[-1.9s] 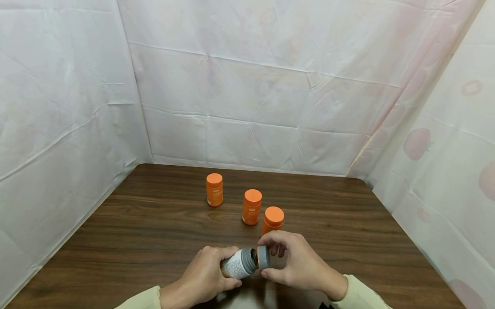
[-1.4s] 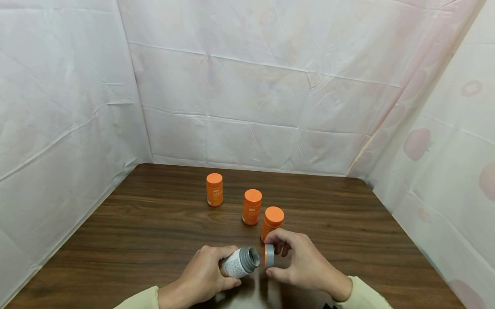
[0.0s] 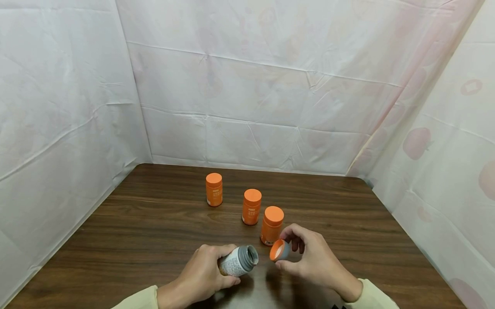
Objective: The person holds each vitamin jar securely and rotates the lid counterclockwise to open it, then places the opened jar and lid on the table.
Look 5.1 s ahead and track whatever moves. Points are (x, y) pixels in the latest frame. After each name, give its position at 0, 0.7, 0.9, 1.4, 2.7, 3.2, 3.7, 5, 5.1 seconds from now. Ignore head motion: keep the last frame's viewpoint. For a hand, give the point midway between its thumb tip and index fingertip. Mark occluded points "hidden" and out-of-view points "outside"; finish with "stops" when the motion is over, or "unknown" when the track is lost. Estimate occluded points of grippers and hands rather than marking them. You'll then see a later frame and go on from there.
grey vitamin jar: (239, 261) (237, 259) (236, 258) (231, 254) (225, 246) (224, 245) (219, 239) (198, 216) (196, 215)
grey lid with orange and white inside: (279, 251) (288, 246) (292, 242) (304, 229) (311, 226) stops
left hand: (241, 273) (240, 272) (238, 270) (234, 265) (228, 255) (226, 254) (221, 247) (198, 220) (196, 218)
right hand: (278, 255) (290, 251) (294, 247) (306, 234) (312, 228) (313, 233) (313, 229) (292, 251) (290, 255)

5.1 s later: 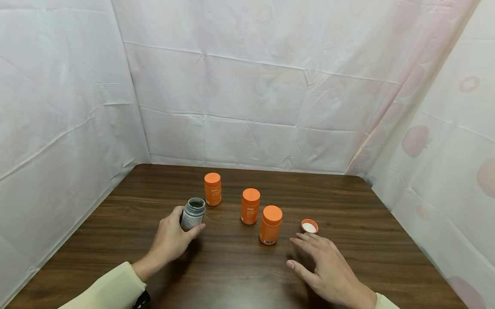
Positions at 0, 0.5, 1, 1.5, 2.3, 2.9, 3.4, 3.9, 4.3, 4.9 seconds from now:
grey vitamin jar: (193, 215) (184, 209) (177, 208) (175, 209) stops
left hand: (194, 218) (183, 214) (175, 211) (174, 211) (180, 191) (202, 185) (209, 185) stops
right hand: (289, 254) (284, 264) (281, 271) (280, 274) (284, 268) (288, 264) unknown

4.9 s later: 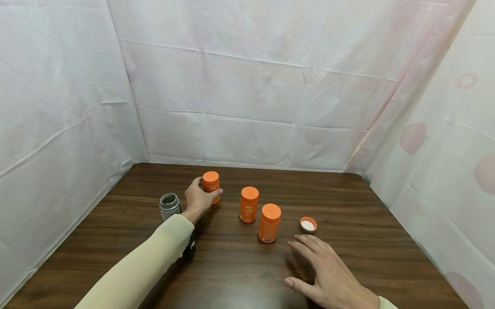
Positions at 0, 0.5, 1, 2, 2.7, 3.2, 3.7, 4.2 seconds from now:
orange vitamin jar: (211, 187) (212, 187) (216, 191) (218, 204) (223, 217) (227, 225) (233, 234) (238, 241)
left hand: (209, 184) (211, 185) (215, 186) (218, 199) (225, 212) (229, 220) (238, 230) (243, 239)

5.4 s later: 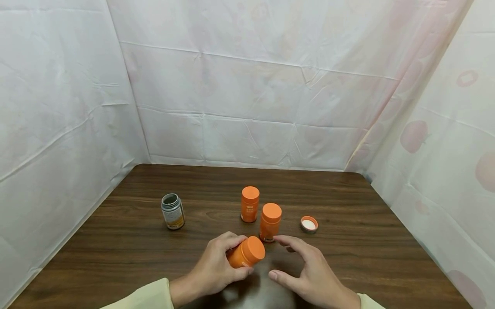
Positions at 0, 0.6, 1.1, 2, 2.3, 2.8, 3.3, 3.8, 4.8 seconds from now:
orange vitamin jar: (247, 254) (249, 260) stops
left hand: (251, 259) (253, 266) (254, 271) (254, 272) (253, 274) (253, 276) (254, 273) stops
right hand: (271, 258) (262, 259) (257, 262) (255, 265) (255, 265) (256, 265) (256, 263) (257, 265) (256, 260)

